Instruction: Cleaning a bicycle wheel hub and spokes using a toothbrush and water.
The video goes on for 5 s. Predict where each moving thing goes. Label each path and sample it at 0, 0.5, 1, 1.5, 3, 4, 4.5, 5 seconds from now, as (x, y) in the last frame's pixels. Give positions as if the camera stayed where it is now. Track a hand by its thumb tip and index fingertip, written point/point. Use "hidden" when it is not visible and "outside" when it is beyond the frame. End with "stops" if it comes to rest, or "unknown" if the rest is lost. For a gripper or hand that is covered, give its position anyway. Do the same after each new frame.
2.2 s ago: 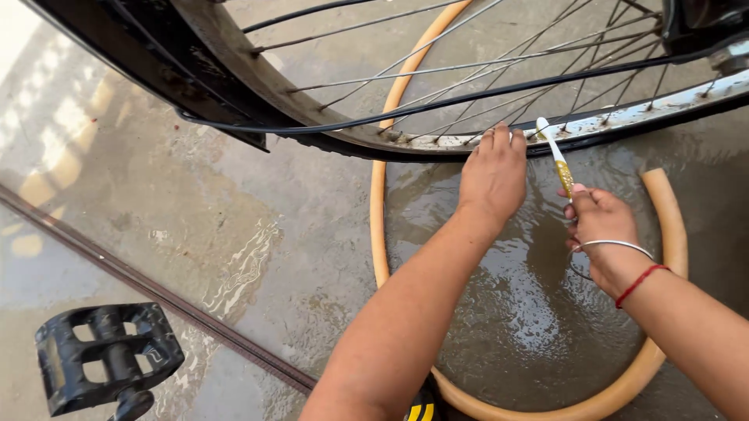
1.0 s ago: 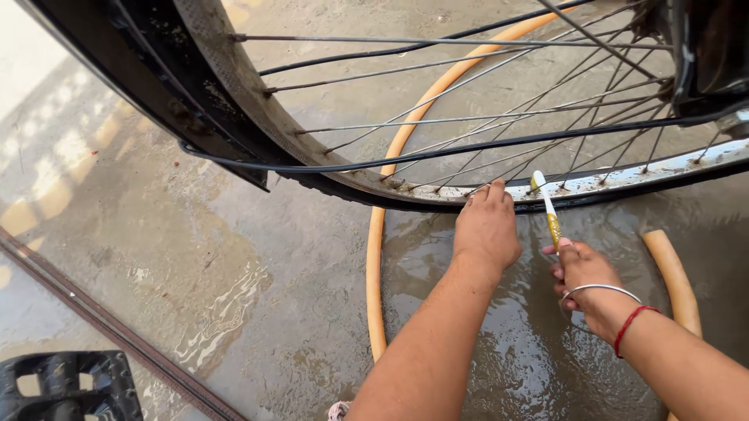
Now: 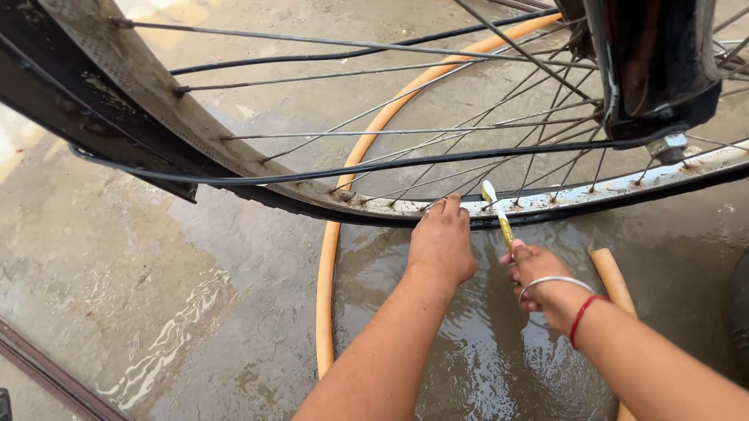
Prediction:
white and yellow toothbrush: (503, 220) (500, 217) (503, 216) (504, 214) (501, 241) (502, 239) (508, 220) (512, 211)
right hand: (518, 246)/(507, 266) (516, 245)/(505, 265) (518, 245)/(506, 267) (519, 238)/(510, 260) (509, 271)/(502, 294) (507, 271)/(500, 294) (517, 256)/(508, 280) (526, 239)/(517, 264)

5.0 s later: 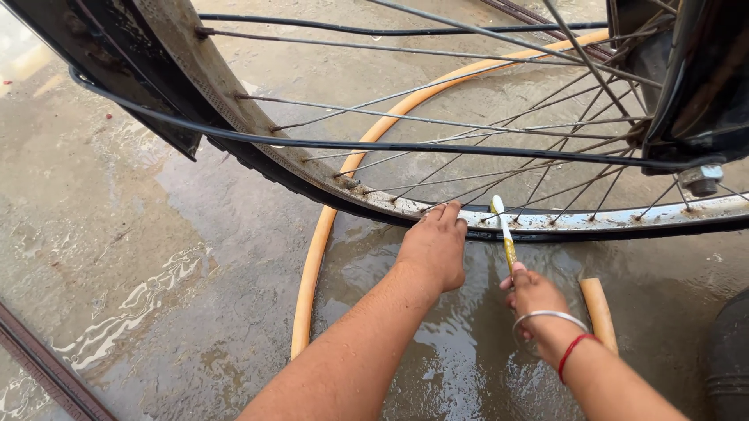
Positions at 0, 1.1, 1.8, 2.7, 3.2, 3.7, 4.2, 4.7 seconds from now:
white and yellow toothbrush: (507, 237) (510, 231) (495, 251) (527, 253) (532, 257) (517, 280) (546, 247) (485, 245)
right hand: (517, 267)/(504, 290) (525, 258)/(512, 282) (504, 282)/(496, 307) (541, 284)/(529, 307) (544, 290)/(537, 311) (542, 293)/(554, 311) (571, 257)/(589, 262) (500, 249)/(519, 252)

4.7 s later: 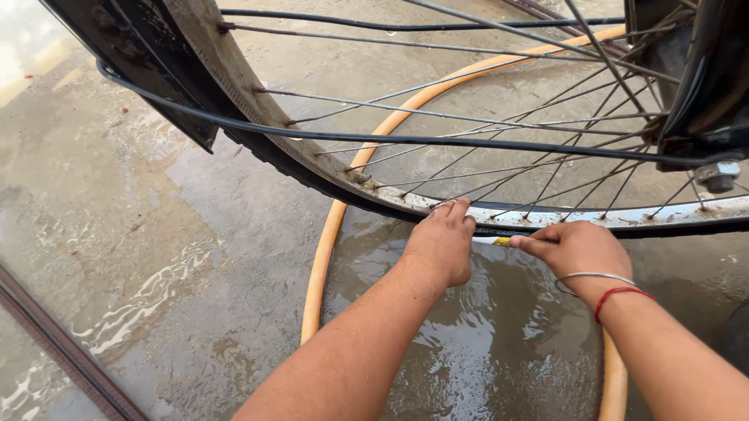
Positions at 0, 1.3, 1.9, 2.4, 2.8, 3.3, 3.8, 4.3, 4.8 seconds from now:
white and yellow toothbrush: (497, 241) (500, 252) (493, 249) (503, 249) (492, 253) (498, 243) (495, 249) (475, 282) (496, 242)
left hand: (459, 258)/(465, 219) (462, 262)/(472, 219) (464, 266)/(468, 238) (461, 264)/(465, 237) (461, 268)/(466, 240) (458, 265)/(467, 238) (460, 267)/(465, 236) (461, 273)/(459, 244) (461, 265)/(464, 237)
right hand: (513, 245)/(532, 250) (518, 276)/(509, 295) (509, 272)/(507, 304) (511, 272)/(515, 299) (498, 278)/(509, 302) (504, 269)/(514, 293) (496, 277)/(504, 300) (473, 303)/(481, 329) (494, 265)/(499, 299)

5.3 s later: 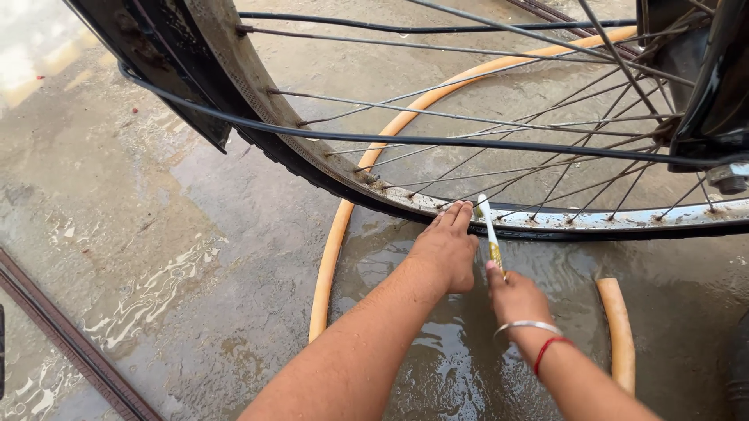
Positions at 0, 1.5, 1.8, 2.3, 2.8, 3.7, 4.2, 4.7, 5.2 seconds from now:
white and yellow toothbrush: (493, 241) (520, 231) (512, 250) (514, 259) (509, 269) (542, 243) (514, 253) (541, 268) (559, 292)
left hand: (464, 266)/(467, 242) (460, 260)/(470, 244) (449, 275)/(457, 253) (444, 287)/(459, 272) (450, 298)/(465, 286) (481, 282)/(481, 262) (497, 273)/(495, 233) (494, 283)/(495, 254) (491, 281)/(490, 253)
right hand: (490, 265)/(495, 297) (525, 247)/(559, 280) (519, 260)/(576, 291) (523, 277)/(553, 306) (520, 290)/(536, 306) (556, 266)/(567, 282) (526, 272)/(539, 292) (550, 289)/(560, 323) (565, 311)/(558, 356)

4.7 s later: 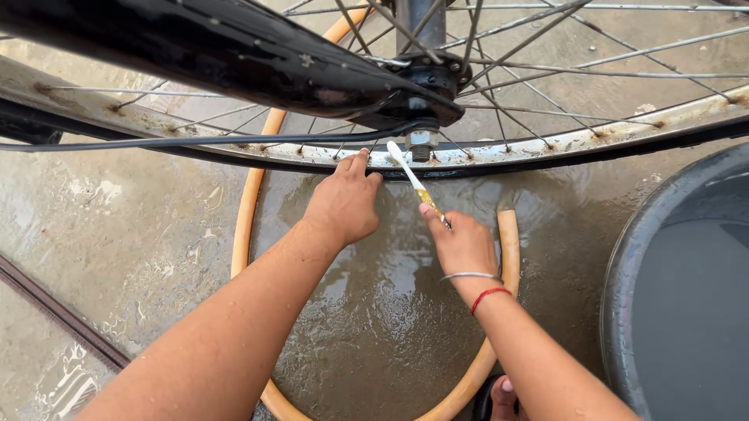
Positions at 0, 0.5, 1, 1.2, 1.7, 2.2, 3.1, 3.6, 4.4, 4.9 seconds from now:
white and yellow toothbrush: (420, 189) (442, 211) (449, 186) (452, 183) (453, 171) (454, 172) (456, 183) (456, 182) (460, 178) (448, 190)
left hand: (364, 208)/(375, 180) (364, 207)/(372, 180) (368, 208)/(371, 184) (372, 205)/(373, 184) (373, 203)/(373, 187) stops
right hand: (423, 210)/(445, 242) (441, 230)/(443, 272) (447, 202)/(442, 241) (451, 197)/(441, 232) (453, 187)/(447, 219) (461, 183)/(454, 211) (450, 207)/(448, 241) (447, 206)/(446, 239) (454, 201)/(451, 235) (447, 211)/(446, 244)

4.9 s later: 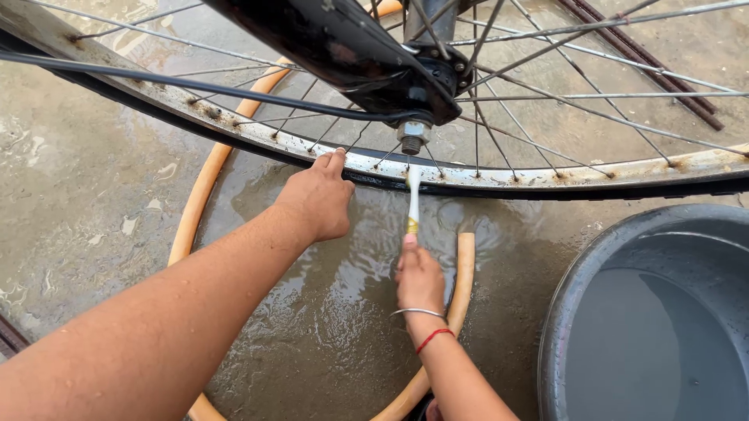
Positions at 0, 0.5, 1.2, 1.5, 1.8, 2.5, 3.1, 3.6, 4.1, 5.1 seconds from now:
white and yellow toothbrush: (413, 216) (419, 209) (424, 208) (429, 207) (427, 207) (409, 201) (438, 194) (438, 193) (421, 199) (419, 194)
right hand: (409, 237)/(400, 272) (427, 226)/(415, 260) (415, 231)/(406, 265) (419, 227)/(408, 260) (421, 228)/(411, 261) (417, 218)/(405, 250) (443, 209)/(443, 241) (440, 217)/(441, 244) (418, 222)/(412, 252) (416, 211)/(408, 241)

